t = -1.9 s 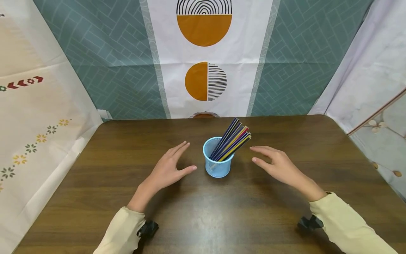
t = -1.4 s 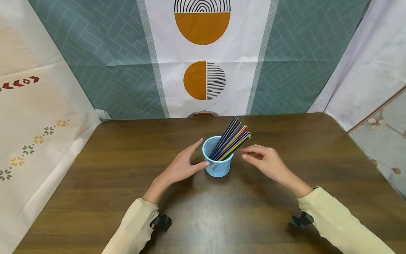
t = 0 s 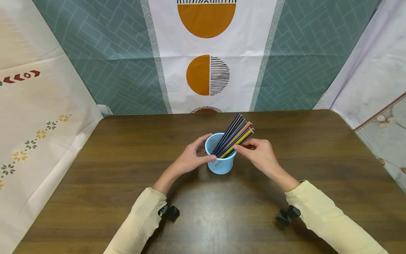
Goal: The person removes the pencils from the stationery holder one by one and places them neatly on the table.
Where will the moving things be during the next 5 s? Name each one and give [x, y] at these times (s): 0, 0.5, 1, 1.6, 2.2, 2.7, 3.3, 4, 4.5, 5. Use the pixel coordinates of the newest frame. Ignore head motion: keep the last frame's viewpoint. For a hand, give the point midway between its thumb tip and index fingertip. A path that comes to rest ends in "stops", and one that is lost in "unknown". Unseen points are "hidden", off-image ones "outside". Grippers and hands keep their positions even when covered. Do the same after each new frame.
black pencil: [237, 145] [238, 145] [239, 145] [240, 142] [243, 138] [244, 134] [252, 120] [255, 125] [262, 127] [267, 133]
right hand: [235, 148] [236, 148] [236, 148] [237, 146] [240, 139] [241, 136] [250, 123] [253, 121] [260, 118] [264, 121]

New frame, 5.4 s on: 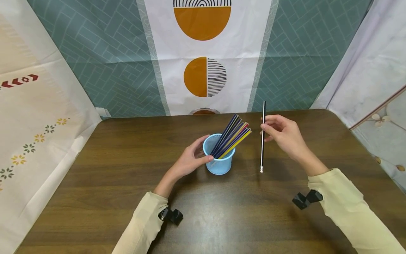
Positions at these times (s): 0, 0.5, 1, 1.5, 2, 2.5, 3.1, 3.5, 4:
black pencil: [263, 137] [261, 140] [257, 143] [253, 146] [252, 153] [250, 156] stops
right hand: [259, 124] [257, 126] [254, 129] [249, 133] [247, 140] stops

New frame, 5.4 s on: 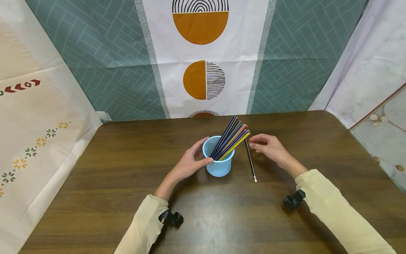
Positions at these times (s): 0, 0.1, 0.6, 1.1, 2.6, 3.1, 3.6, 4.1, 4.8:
yellow pencil: [235, 147] [235, 147] [235, 147] [235, 147] [235, 146] [237, 145] [238, 143] [238, 143] [238, 138]
right hand: [249, 143] [247, 144] [242, 146] [237, 151] [233, 147] [234, 147] [234, 144] [234, 143] [236, 137]

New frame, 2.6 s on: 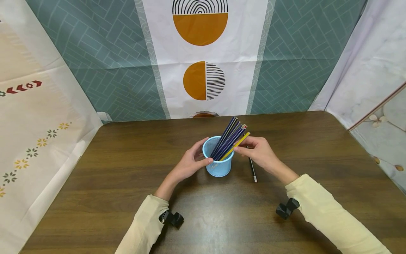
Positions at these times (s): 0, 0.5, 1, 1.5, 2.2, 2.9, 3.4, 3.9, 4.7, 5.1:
yellow pencil: [235, 146] [236, 146] [238, 143] [238, 143] [237, 138] [241, 128] [246, 123] [246, 124] [255, 127] [257, 130]
right hand: [233, 148] [234, 147] [234, 144] [234, 143] [235, 137] [240, 124] [245, 117] [247, 118] [253, 117] [255, 119]

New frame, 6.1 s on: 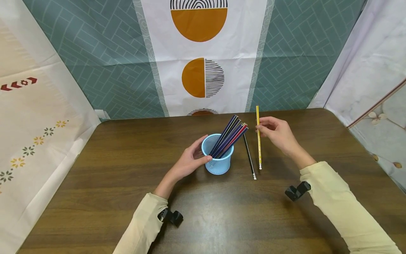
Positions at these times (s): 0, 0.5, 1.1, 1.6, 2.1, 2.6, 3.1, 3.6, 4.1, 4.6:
yellow pencil: [259, 138] [259, 141] [258, 147] [258, 150] [257, 152] [256, 153] stops
right hand: [255, 125] [255, 127] [253, 135] [253, 138] [252, 141] [251, 142] [251, 142] [252, 140] [251, 139] [241, 142]

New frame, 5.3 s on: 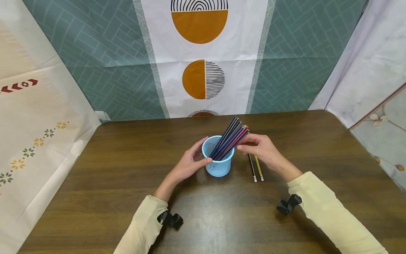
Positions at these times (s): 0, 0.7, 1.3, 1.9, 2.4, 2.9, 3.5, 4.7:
dark blue pencil: [233, 145] [234, 145] [237, 142] [239, 139] [240, 137] [242, 133] [246, 124] [256, 129]
right hand: [236, 146] [234, 145] [237, 141] [239, 139] [242, 136] [245, 129] [248, 118] [253, 118]

